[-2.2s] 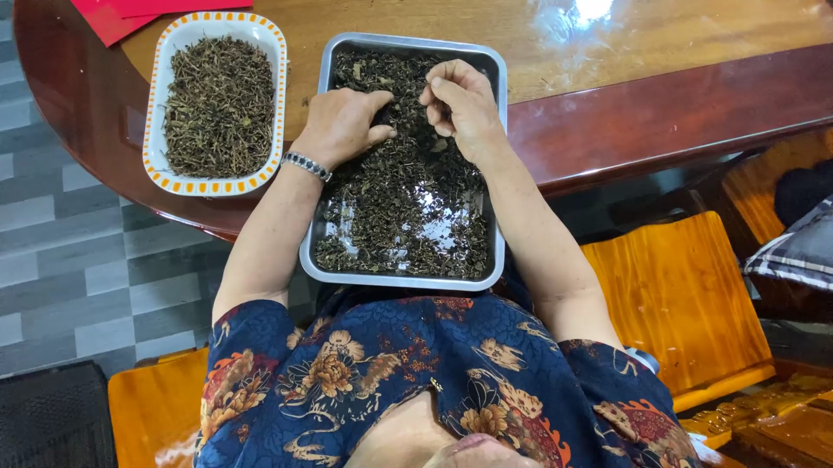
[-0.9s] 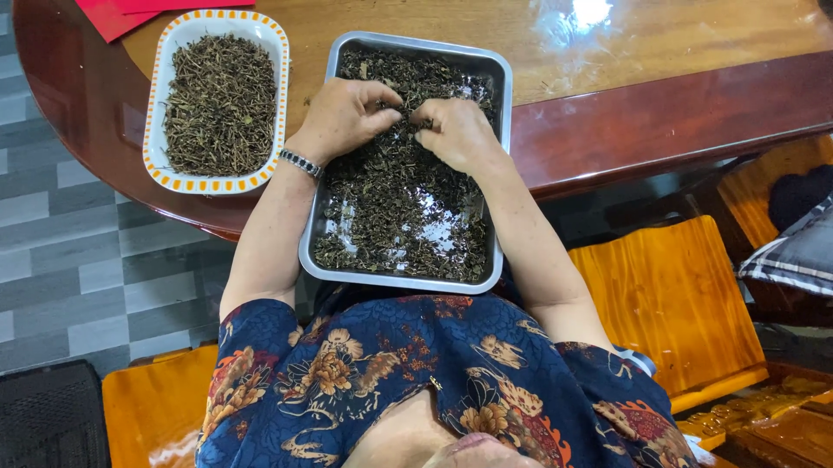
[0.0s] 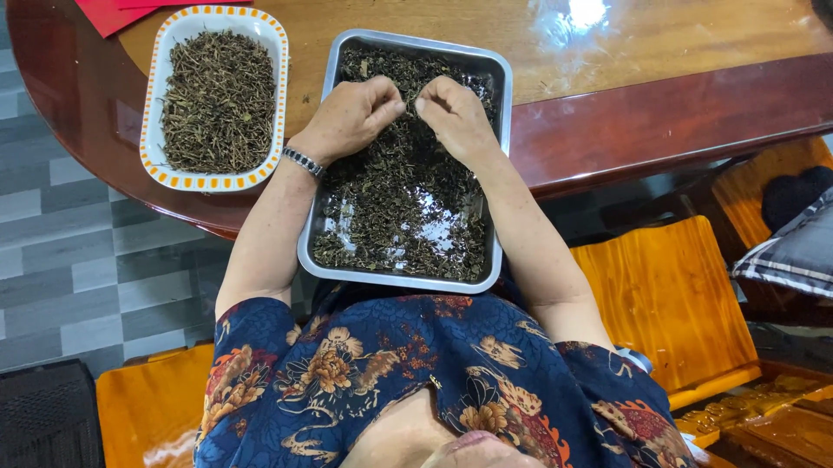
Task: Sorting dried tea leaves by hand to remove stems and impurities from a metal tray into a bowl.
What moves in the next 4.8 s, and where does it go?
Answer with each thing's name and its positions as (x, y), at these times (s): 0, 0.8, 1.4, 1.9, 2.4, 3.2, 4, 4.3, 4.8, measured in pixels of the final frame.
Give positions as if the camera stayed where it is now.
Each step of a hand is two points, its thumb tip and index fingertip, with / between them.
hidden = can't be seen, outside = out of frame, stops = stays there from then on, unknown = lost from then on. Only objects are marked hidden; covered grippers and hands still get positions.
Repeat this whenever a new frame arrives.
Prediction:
left hand: (403, 107)/(393, 110) (385, 82)/(385, 73) (384, 82)/(396, 81) (402, 101)/(409, 90) (409, 109)/(408, 102) (396, 99)/(402, 91) (389, 75)/(378, 85) (380, 64)/(373, 76) (390, 70)/(382, 84)
right hand: (419, 103)/(420, 112) (420, 103)/(426, 103) (412, 138)/(411, 137) (416, 106)/(414, 110) (411, 104)/(423, 118) (411, 115)/(412, 118) (417, 111)/(425, 104) (418, 111)/(404, 88) (420, 115)/(416, 116)

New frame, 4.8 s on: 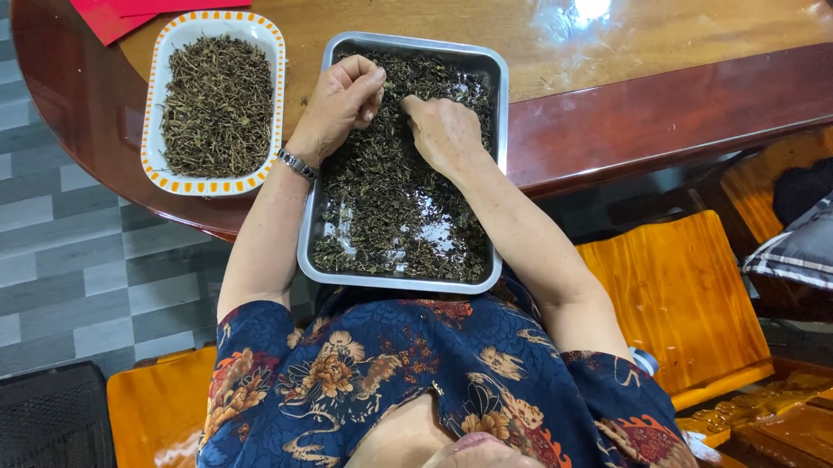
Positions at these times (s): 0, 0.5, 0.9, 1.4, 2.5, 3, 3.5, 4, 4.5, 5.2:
left hand: (385, 72)/(377, 86) (388, 80)/(379, 84) (397, 96)/(403, 87) (392, 90)/(389, 89) (390, 94)/(392, 92) (399, 104)/(397, 101) (400, 115)/(399, 111) (416, 133)/(403, 132) (412, 123)/(398, 131) (399, 133)/(396, 123)
right hand: (417, 115)/(413, 117) (413, 97)/(409, 103) (410, 96)/(415, 105) (409, 100)/(417, 103) (408, 111)/(402, 114) (429, 80)/(430, 97) (428, 75)/(433, 102) (405, 104)/(418, 118) (404, 103)/(411, 111) (424, 107)/(416, 93)

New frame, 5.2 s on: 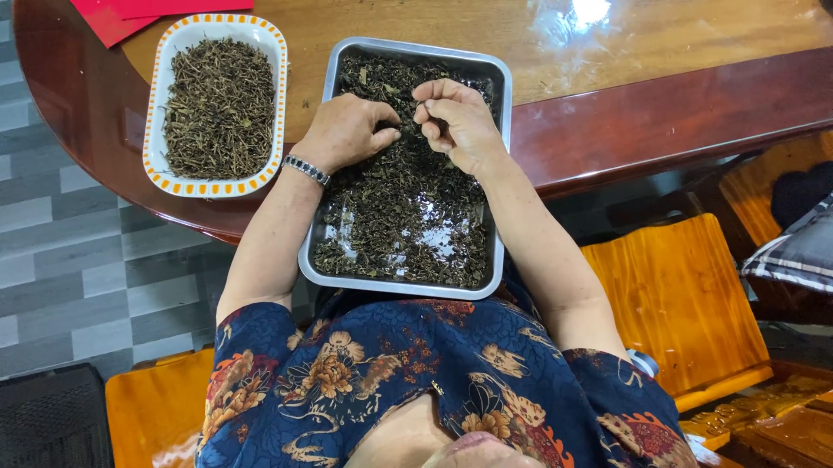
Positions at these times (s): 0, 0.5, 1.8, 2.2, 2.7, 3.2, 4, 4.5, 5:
left hand: (399, 135)/(396, 124) (398, 106)/(394, 114) (394, 96)/(390, 107) (385, 98)/(390, 100) (385, 100)/(387, 101) (407, 112)/(413, 103) (378, 68)/(380, 89) (378, 71)/(364, 80) (381, 89)/(395, 79)
right hand: (424, 109)/(416, 95) (432, 93)/(421, 92) (424, 110)/(416, 87) (407, 112)/(407, 100) (400, 130)/(407, 129) (408, 105)/(417, 121) (430, 114)/(426, 110) (407, 141)/(408, 147) (423, 92)/(407, 114)

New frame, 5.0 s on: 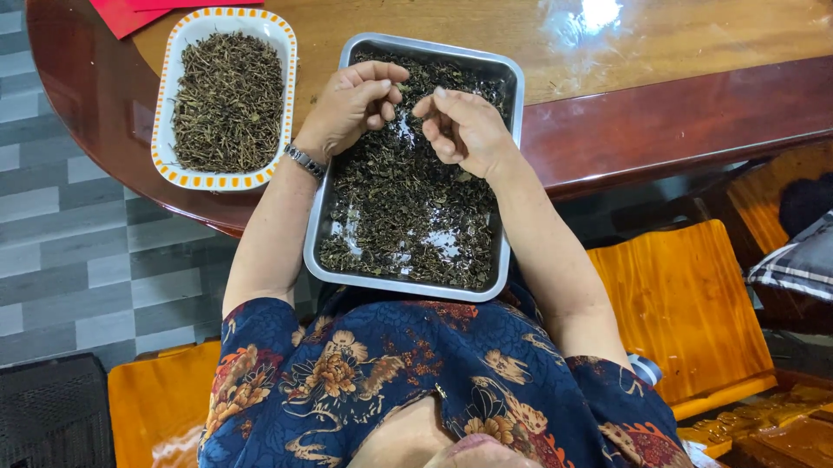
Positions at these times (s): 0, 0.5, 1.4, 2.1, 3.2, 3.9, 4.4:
left hand: (391, 88)/(406, 78) (408, 92)/(418, 96) (365, 52)/(364, 56) (367, 67)/(364, 45) (382, 77)/(376, 80) (373, 71)/(375, 68) (385, 80)/(378, 85)
right hand: (434, 91)/(417, 113) (446, 77)/(434, 76) outside (451, 92)/(464, 86) (431, 84)/(433, 60) (419, 73)/(422, 73) (412, 74)/(414, 66)

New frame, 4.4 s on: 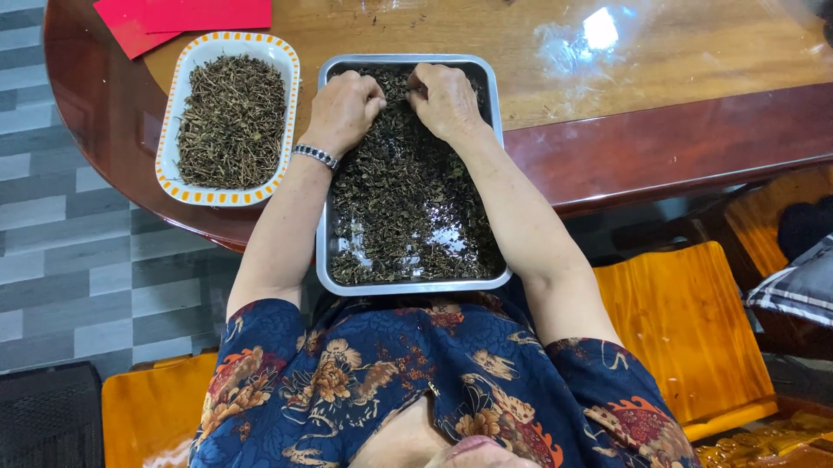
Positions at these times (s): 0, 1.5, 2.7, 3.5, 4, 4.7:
left hand: (385, 100)/(378, 104) (363, 71)/(375, 64) (401, 90)/(397, 81) (388, 75)/(377, 84) (371, 58)/(370, 84) (370, 67)/(375, 68)
right hand: (411, 94)/(413, 87) (403, 96)/(392, 92) (396, 76)/(402, 90) (408, 75)/(416, 75) (395, 158)/(416, 115) (382, 124)/(388, 118)

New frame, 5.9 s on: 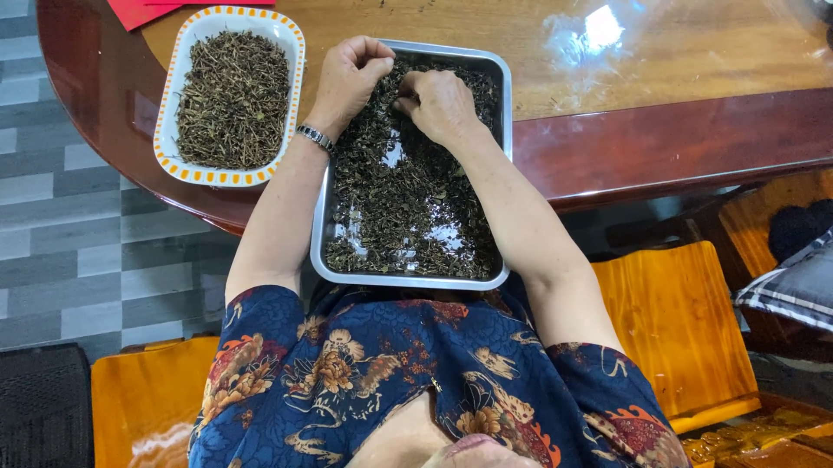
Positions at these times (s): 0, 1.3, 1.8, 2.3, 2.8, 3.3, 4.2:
left hand: (389, 63)/(392, 60) (395, 72)/(398, 68) (404, 74)/(403, 73) (403, 78)/(400, 81) (395, 75)/(395, 78) stops
right hand: (398, 100)/(403, 93) (424, 84)/(420, 79) (414, 73)/(412, 77) (485, 106)/(470, 104) (453, 125)/(449, 138) (440, 78)/(430, 71) (416, 67)/(428, 89)

